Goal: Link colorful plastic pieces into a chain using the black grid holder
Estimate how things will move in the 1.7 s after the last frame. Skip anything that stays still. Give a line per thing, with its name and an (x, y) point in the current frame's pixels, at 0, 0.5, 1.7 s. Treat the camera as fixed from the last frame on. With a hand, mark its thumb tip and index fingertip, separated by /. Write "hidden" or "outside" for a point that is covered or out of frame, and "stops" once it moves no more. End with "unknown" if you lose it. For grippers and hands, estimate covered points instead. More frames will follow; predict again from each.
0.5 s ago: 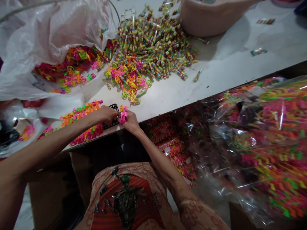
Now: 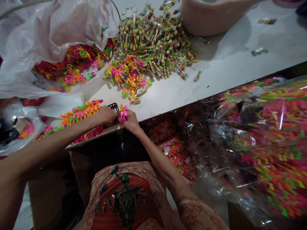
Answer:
right hand: (119, 116)/(118, 120) (114, 117)/(112, 119) (123, 111)/(119, 111)

